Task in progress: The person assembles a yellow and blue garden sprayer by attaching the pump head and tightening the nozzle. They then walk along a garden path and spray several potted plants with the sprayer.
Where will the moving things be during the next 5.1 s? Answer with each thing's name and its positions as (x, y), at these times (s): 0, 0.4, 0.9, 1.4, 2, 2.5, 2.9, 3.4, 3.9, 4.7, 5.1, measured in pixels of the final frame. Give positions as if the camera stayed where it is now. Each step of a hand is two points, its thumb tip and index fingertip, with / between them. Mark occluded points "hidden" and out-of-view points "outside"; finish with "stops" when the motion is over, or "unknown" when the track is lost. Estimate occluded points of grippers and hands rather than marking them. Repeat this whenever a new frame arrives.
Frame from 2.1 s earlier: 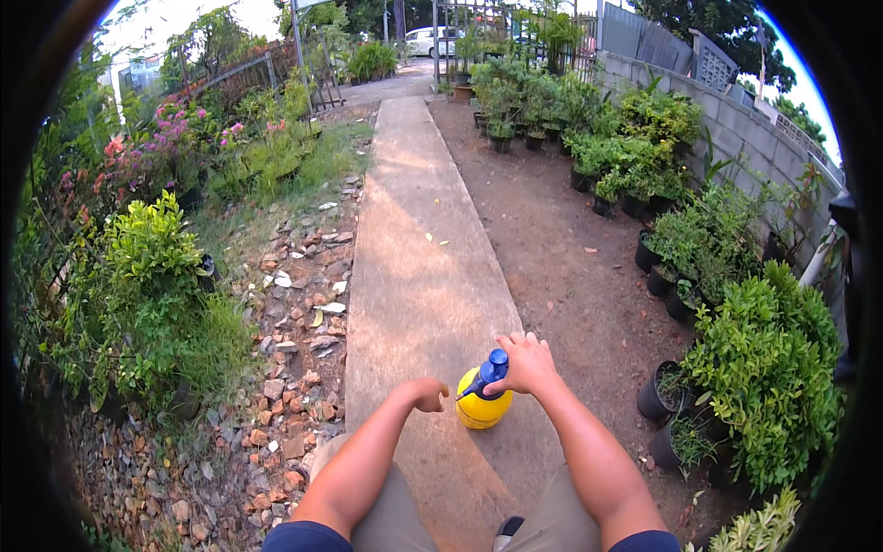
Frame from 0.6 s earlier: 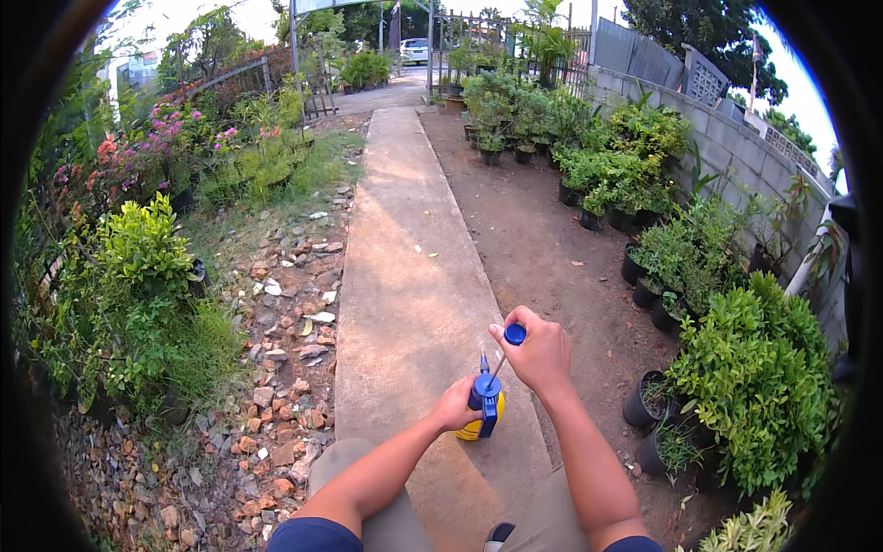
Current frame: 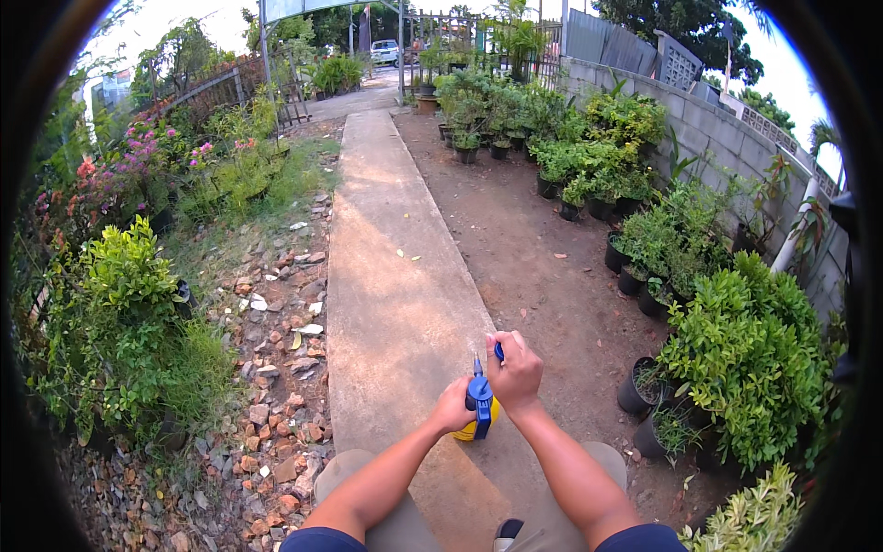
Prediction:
left hand: (484, 407)/(477, 379) (481, 410)/(473, 379) (483, 409)/(473, 376) (478, 416)/(467, 377) (478, 414)/(467, 376) (479, 415)/(466, 376) (479, 416)/(464, 376) stops
right hand: (486, 342)/(495, 349) (484, 353)/(491, 354) (474, 365)/(484, 369) (477, 354)/(488, 354) (474, 360)/(482, 359) (474, 360)/(482, 361) (470, 369)/(479, 369) (463, 374)/(468, 367) (471, 333)/(485, 347) (468, 342)/(474, 360) (462, 346)/(470, 363)

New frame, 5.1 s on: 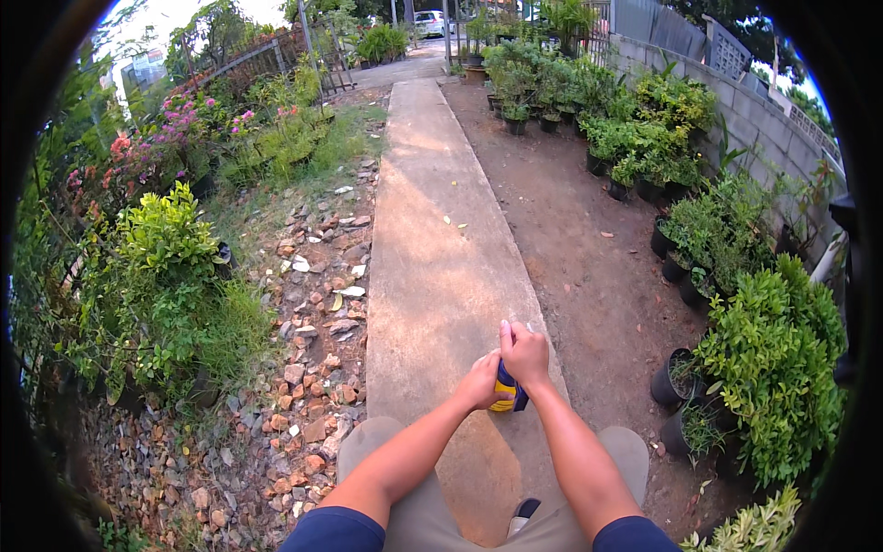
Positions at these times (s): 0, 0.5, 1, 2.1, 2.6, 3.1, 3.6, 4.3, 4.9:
left hand: (511, 395)/(505, 351) (510, 396)/(499, 349) (512, 395)/(503, 348) (510, 397)/(502, 350) (511, 399)/(504, 352) (520, 388)/(515, 346) (523, 399)/(532, 370) (527, 393)/(529, 360) (521, 394)/(523, 372)
right hand: (505, 316)/(512, 333) (516, 303)/(517, 320) (529, 296)/(532, 313) (498, 323)/(507, 336) (511, 312)/(520, 331) (502, 330)/(510, 340) (494, 322)/(515, 307) (516, 287)/(539, 301) (532, 336)/(537, 338)

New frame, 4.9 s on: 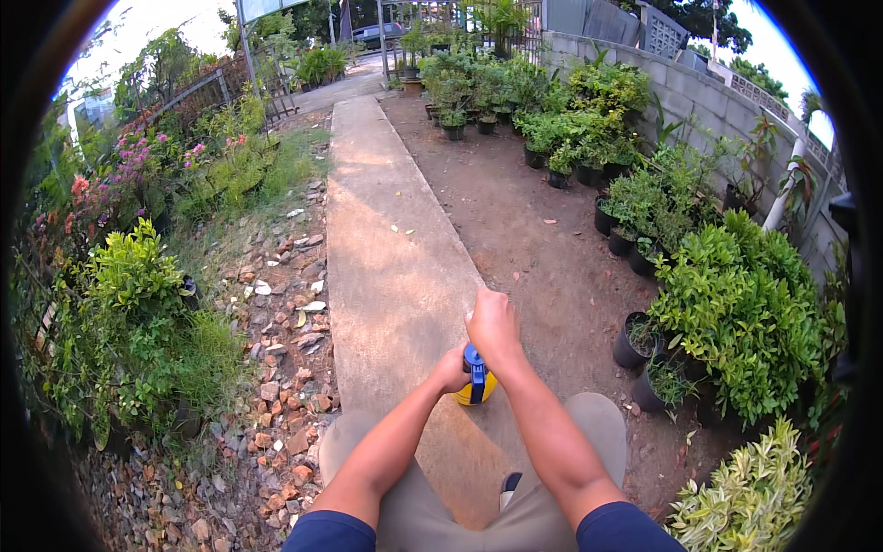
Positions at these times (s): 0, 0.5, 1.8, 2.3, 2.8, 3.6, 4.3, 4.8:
left hand: (481, 370)/(479, 349) (478, 369)/(478, 350) (481, 367)/(477, 342) (479, 374)/(477, 352) (477, 372)/(479, 352) (481, 369)/(478, 345) (488, 382)/(488, 356) (497, 361)/(479, 339)
right hand: (476, 308)/(481, 309) (446, 320)/(467, 311) (476, 237)/(484, 260) (462, 284)/(461, 322) (446, 315)/(464, 319) (440, 304)/(460, 303) (453, 276)/(477, 274) (485, 301)/(505, 305)

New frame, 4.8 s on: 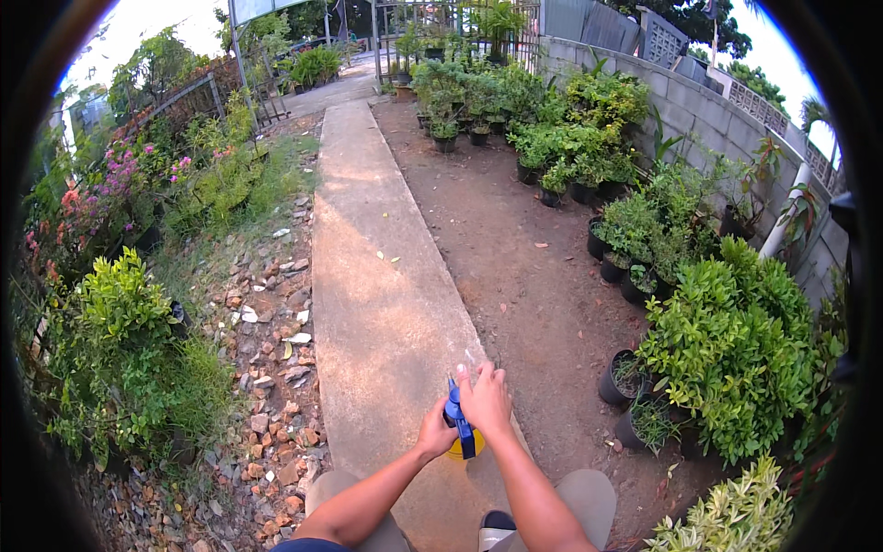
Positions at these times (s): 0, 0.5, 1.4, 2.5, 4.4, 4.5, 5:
yellow and blue garden sprayer: (461, 425) (634, 432) hidden (665, 19) (669, 10) (668, 8) (686, 7)
left hand: (474, 422)/(458, 398) (633, 458)/(615, 400) unknown
right hand: (462, 371)/(484, 371) (649, 457)/(602, 483) unknown

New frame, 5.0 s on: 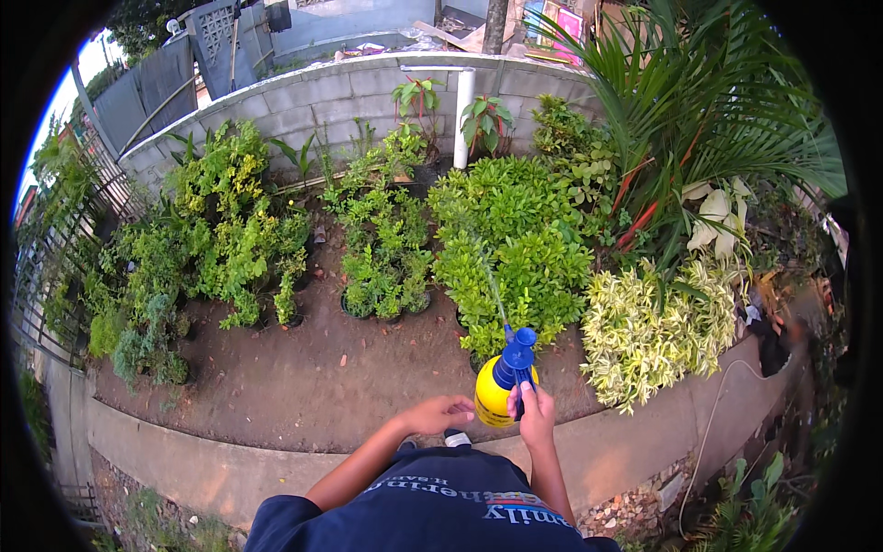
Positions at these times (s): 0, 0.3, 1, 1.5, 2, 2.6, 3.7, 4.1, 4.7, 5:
yellow and blue garden sprayer: (506, 381) (506, 379) (539, 385) (569, 402) (564, 402) (593, 399) (484, 442) (460, 473) (483, 505) (525, 545)
left hand: (472, 417)/(475, 410) (486, 417)/(488, 412) (512, 426)/(512, 421) (521, 434)/(521, 429) (528, 425)/(520, 427) (546, 437)/(545, 422) (477, 444)/(474, 407) (449, 471)/(457, 443) (454, 495)/(458, 471) (505, 538)/(507, 519)
right hand: (525, 383)/(511, 395) (523, 383)/(509, 396) (561, 391)/(545, 405) (592, 414)/(575, 426) (592, 414)/(575, 429) (613, 405)/(598, 419) (500, 446)/(487, 460) (467, 481)/(452, 490) (493, 510)/(480, 520) (523, 551)/outside

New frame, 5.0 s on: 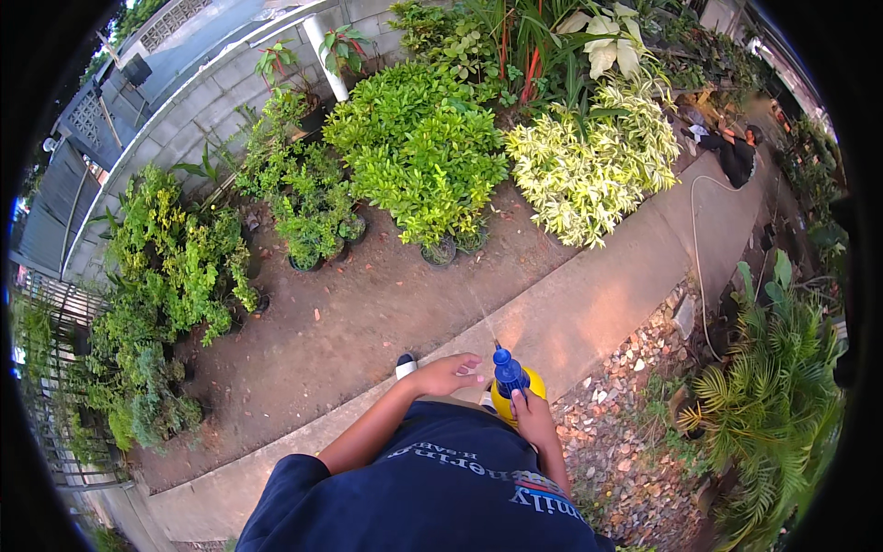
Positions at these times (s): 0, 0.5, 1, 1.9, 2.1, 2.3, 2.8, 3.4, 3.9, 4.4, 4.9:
yellow and blue garden sprayer: (515, 385) (564, 406) (558, 378) (566, 383) (563, 399) (569, 386) (600, 311) (656, 287) (709, 345) (717, 325) (725, 269)
left hand: (481, 378)/(480, 361) (519, 409)/(510, 396) (513, 391)/(504, 374) (576, 367)/(555, 342) (569, 374)/(555, 365) (579, 368)/(561, 345) (604, 292)/(588, 273) (660, 267)/(640, 253) (707, 312)/(694, 309) (722, 293)/(711, 296) (732, 231)/(726, 236)
right hand: (514, 392)/(513, 405) (566, 407)/(563, 417) (572, 385)/(565, 400) (569, 406)/(557, 417) (569, 412)/(560, 429) (573, 405)/(564, 425) (606, 327)/(597, 347) (670, 285)/(661, 306) (715, 343)/(709, 362) (722, 324)/(715, 342) (730, 269)/(725, 285)

